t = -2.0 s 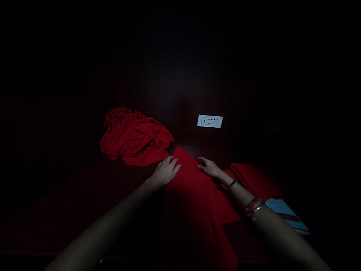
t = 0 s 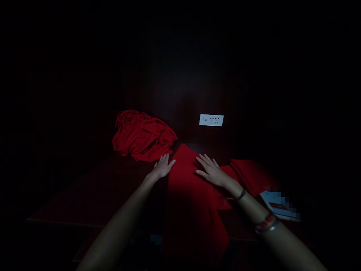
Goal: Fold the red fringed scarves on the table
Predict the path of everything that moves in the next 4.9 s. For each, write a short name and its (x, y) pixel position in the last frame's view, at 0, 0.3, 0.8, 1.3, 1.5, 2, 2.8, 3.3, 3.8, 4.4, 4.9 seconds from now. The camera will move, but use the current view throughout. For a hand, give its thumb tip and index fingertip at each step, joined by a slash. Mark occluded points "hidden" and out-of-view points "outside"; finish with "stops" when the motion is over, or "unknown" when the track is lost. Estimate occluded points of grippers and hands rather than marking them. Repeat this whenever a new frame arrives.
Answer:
red fringed scarf: (192, 194) (192, 194) (192, 194) (192, 194) (192, 194) (198, 180) (198, 184) stops
left hand: (176, 161)/(169, 155) (188, 179)/(188, 168) (189, 179)/(190, 166) (190, 172)/(191, 165) (190, 163)/(189, 162) (184, 163)/(182, 162) (177, 174)/(177, 163) (177, 174)/(178, 165) (176, 174)/(177, 165) (177, 174)/(177, 164) (179, 173)/(183, 169)
right hand: (196, 172)/(195, 159) (210, 184)/(209, 172) (207, 178)/(208, 167) unknown

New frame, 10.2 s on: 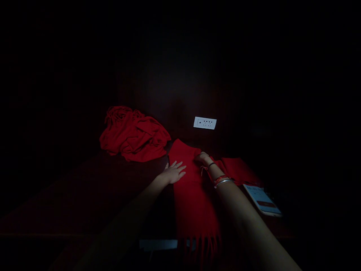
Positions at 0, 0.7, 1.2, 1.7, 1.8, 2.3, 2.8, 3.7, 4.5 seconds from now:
red fringed scarf: (193, 189) (223, 184) (252, 191) (250, 191) (238, 189) (202, 195) (208, 192) stops
left hand: (186, 172)/(186, 167) (182, 162)/(179, 153) (220, 174)/(217, 172) (218, 166)/(218, 168) (205, 155)/(206, 158) (172, 173)/(165, 169) (175, 163)/(168, 153) (141, 175)/(136, 158) (190, 171)/(184, 162)
right hand: (196, 160)/(196, 158) (223, 146)/(224, 143) (253, 158)/(253, 155) (250, 158)/(250, 154) (239, 156)/(239, 154) (213, 166)/(214, 163) (214, 163)/(215, 161) (213, 167)/(217, 163) (197, 173)/(197, 166)

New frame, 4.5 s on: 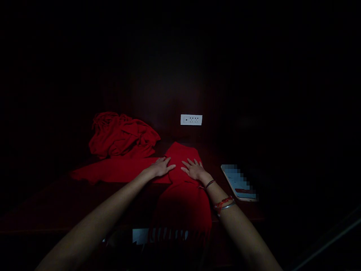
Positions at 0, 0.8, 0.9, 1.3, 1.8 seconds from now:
left hand: (173, 166)/(169, 158) (175, 176)/(177, 166) (176, 176)/(179, 166) (177, 188)/(180, 168) (168, 180)/(172, 167)
right hand: (181, 168)/(182, 162) (207, 182)/(203, 172) (207, 184)/(203, 174) (205, 183)/(199, 172) (199, 181)/(193, 181)

